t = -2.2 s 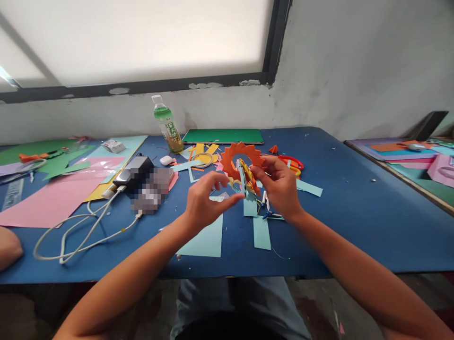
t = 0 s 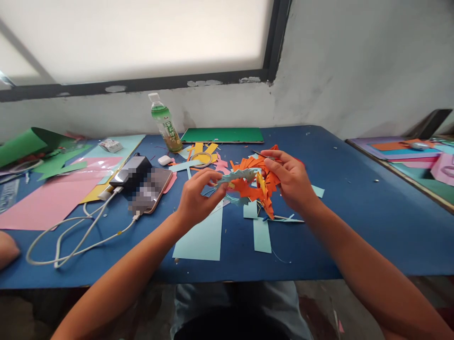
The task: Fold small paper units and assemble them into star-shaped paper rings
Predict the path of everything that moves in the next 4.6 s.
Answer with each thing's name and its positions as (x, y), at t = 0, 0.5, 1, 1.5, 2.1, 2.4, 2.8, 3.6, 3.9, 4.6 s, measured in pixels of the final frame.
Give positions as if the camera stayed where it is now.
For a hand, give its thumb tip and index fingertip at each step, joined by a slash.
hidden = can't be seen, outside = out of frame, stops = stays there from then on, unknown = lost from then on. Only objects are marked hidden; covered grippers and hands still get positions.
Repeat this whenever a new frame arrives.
chain of colorful star-shaped paper rings: (250, 183) (253, 188) (233, 182) (223, 188) (223, 176) (232, 175) (235, 175) (235, 172) (231, 183) (236, 190)
left hand: (226, 184)/(223, 183) (240, 206)/(238, 200) (211, 175)/(209, 177) (203, 170)/(199, 172) (190, 167)/(190, 156) (200, 166)/(201, 168) (203, 161)/(196, 171) (203, 161)/(197, 171) (208, 174)/(203, 183) (225, 190)/(223, 187)
right hand: (265, 160)/(261, 155) (265, 159)/(260, 157) (254, 168)/(251, 172) (245, 208)/(240, 187) (250, 179)/(252, 176) (264, 162)/(273, 171) (265, 159)/(275, 168) (267, 158)/(272, 162) (257, 172)/(258, 171) (252, 180)/(249, 175)

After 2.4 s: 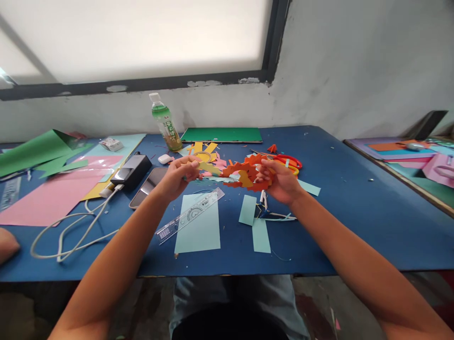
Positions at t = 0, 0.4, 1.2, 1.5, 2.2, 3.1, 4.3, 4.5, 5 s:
chain of colorful star-shaped paper rings: (230, 173) (232, 173) (233, 170) (229, 181) (234, 188) (234, 195) (236, 185) (235, 186) (235, 203)
left hand: (199, 164)/(200, 166) (202, 159)/(195, 169) (201, 159)/(196, 169) (207, 172)/(202, 181) (223, 188)/(221, 185) (230, 190)/(232, 190) (225, 193)/(236, 200) (221, 199)/(236, 206) (231, 186)/(233, 180)
right hand: (260, 161)/(269, 169) (262, 158)/(271, 167) (264, 157)/(268, 161) (254, 171)/(255, 170) (250, 178)/(247, 173) (235, 187)/(236, 187) (243, 199)/(239, 205) (244, 203)/(238, 212) (245, 190)/(239, 169)

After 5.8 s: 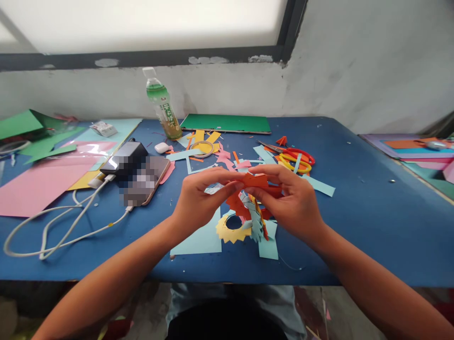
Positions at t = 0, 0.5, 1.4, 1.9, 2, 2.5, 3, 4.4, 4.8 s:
chain of colorful star-shaped paper rings: (245, 209) (247, 206) (250, 206) (249, 203) (250, 204) (251, 206) (253, 202) (247, 208) (248, 211)
left hand: (241, 186)/(250, 177) (241, 184)/(241, 178) (239, 187)/(250, 173) (239, 186)/(251, 175) (239, 186)/(252, 175) (240, 187)/(250, 174) (239, 186)/(250, 171) (242, 186)/(245, 176) (244, 193)/(247, 182)
right hand: (248, 189)/(247, 172) (244, 197)/(250, 157) (257, 170)/(253, 177) (255, 171)/(250, 176) (255, 171)/(250, 175) (251, 181)/(251, 181) (254, 178)/(251, 179) (252, 181)/(247, 182) (249, 189)/(245, 189)

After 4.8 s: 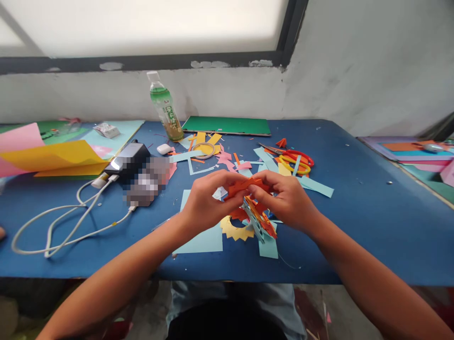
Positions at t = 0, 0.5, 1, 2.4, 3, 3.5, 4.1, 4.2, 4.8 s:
chain of colorful star-shaped paper rings: (248, 210) (241, 217) (242, 213) (253, 191) (252, 193) (251, 193) (247, 198) (247, 198) (248, 189)
left hand: (244, 193)/(247, 183) (243, 200)/(251, 191) (244, 195)/(249, 183) (244, 211)/(246, 216) (244, 213)/(245, 214) (242, 204)/(242, 207) (241, 195)/(249, 196) (241, 192)/(250, 190) (232, 178)/(233, 155)
right hand: (249, 189)/(245, 189) (250, 200)/(246, 200) (251, 191)/(247, 195) (258, 212)/(253, 219) (252, 214)/(251, 215) (253, 204)/(254, 204) (255, 195)/(246, 193) (258, 190)/(245, 189) (263, 174)/(256, 175)

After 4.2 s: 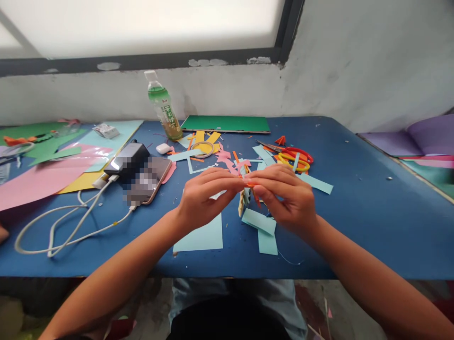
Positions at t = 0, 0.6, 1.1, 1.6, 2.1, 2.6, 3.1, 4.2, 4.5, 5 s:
chain of colorful star-shaped paper rings: (246, 195) (249, 186) (252, 188) (233, 173) (234, 175) (245, 154) hidden hidden hidden (325, 179)
left hand: (240, 189)/(249, 187) (231, 175)/(232, 153) (229, 173)/(234, 156) (215, 154)/(212, 145) (213, 152)/(209, 145) (219, 164)/(214, 158) (205, 157)/(210, 156) (221, 174)/(221, 167) stops
right hand: (257, 187)/(243, 186) (262, 171)/(255, 173) (261, 173)/(251, 173) (251, 172)/(243, 160) (251, 175)/(242, 167) (262, 122)/(249, 115) (277, 81)/(246, 53) (332, 66)/(281, 87) (290, 87)/(253, 100) (312, 116)/(275, 122)

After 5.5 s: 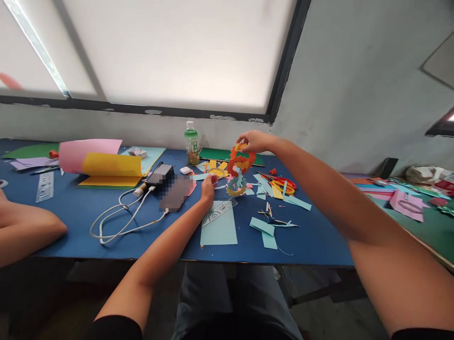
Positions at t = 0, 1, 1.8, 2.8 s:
chain of colorful star-shaped paper rings: (239, 170) (249, 168) stops
left hand: (219, 174)/(218, 173) (215, 174)/(216, 174) (224, 178)/(221, 176) (231, 187)/(225, 180)
right hand: (243, 153)/(237, 144) (262, 160)/(264, 158) (301, 179)/(304, 175) (300, 185)/(305, 182)

